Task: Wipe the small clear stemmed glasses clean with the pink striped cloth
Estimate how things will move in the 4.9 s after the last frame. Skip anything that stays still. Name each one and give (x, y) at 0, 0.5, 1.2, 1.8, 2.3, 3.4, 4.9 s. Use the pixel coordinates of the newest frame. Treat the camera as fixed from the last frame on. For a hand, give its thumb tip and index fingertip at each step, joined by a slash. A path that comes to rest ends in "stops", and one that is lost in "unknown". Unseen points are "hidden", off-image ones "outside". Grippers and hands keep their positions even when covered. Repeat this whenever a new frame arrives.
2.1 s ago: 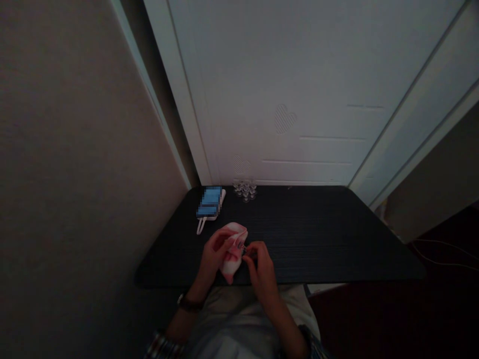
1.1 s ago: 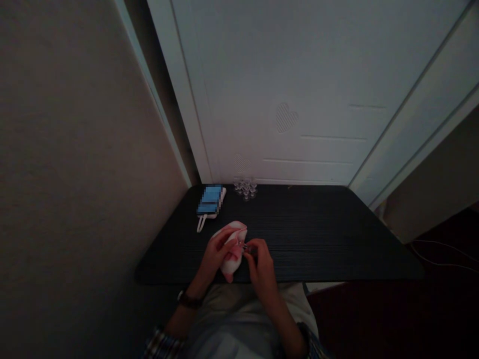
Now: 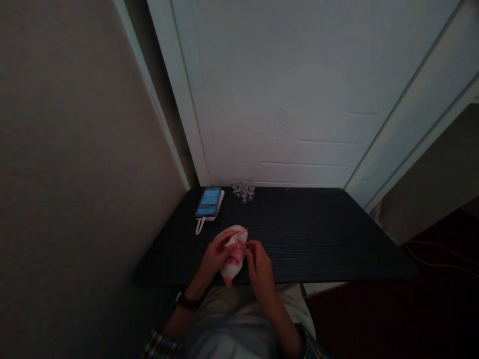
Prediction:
pink and white striped cloth: (233, 252) (233, 252) (229, 245) (227, 240) (232, 243) stops
left hand: (235, 242)/(238, 233) (236, 243)/(238, 236) (238, 243)/(239, 235) (239, 246)/(239, 235) (238, 247)/(239, 237) (238, 252)/(239, 243) (242, 244)/(242, 235)
right hand: (245, 251)/(245, 245) (247, 249)/(248, 242) (247, 249)/(250, 233) (244, 250)/(247, 234) (243, 250)/(244, 237) (244, 247)/(244, 243) (243, 248)/(245, 242)

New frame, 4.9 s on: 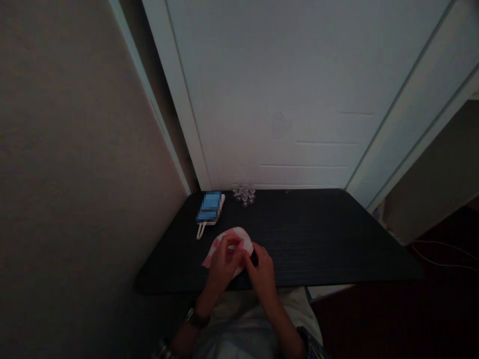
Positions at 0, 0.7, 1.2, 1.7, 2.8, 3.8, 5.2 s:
pink and white striped cloth: (232, 246) (230, 245) (229, 247) (228, 250) (236, 244) (253, 161) (241, 155)
small clear stemmed glass: hidden hidden (246, 250) (243, 251) (251, 245) (264, 147) (262, 155)
right hand: (245, 251)/(246, 245) (245, 252)/(247, 244) (247, 251)/(247, 247) (245, 253)/(246, 253) (255, 244)/(253, 244) (271, 141)/(269, 146) (273, 139)/(269, 149)

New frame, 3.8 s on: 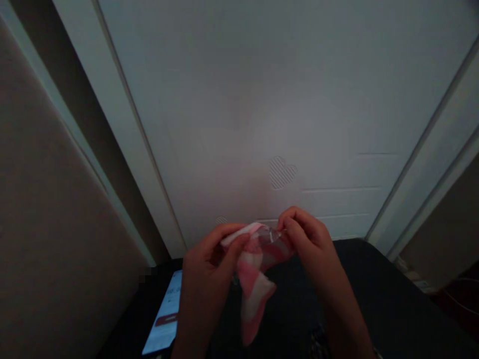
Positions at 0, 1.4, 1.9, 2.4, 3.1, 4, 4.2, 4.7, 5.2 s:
pink and white striped cloth: (254, 267) (230, 263) (235, 261) (237, 262) (227, 250) (232, 253) (230, 253) (230, 267) (234, 260)
small clear stemmed glass: (272, 235) (269, 245) (270, 245) (269, 240) (261, 238) (264, 235) (269, 237) (276, 241) (274, 239)
left hand: (247, 239)/(248, 234) (228, 240)/(228, 245) (226, 240)/(231, 243) (235, 243)/(230, 251) (227, 231)/(223, 244) (233, 238)/(229, 249) (229, 232)/(229, 240) (226, 233)/(226, 239) (231, 235)/(231, 240)
right hand: (284, 223)/(282, 235) (286, 214)/(280, 233) (296, 220)/(286, 238) (293, 216)/(285, 232) (251, 246)/(254, 225) (255, 241)/(261, 234) (260, 245)/(268, 236) (267, 249)/(275, 240) (265, 245)/(273, 239)

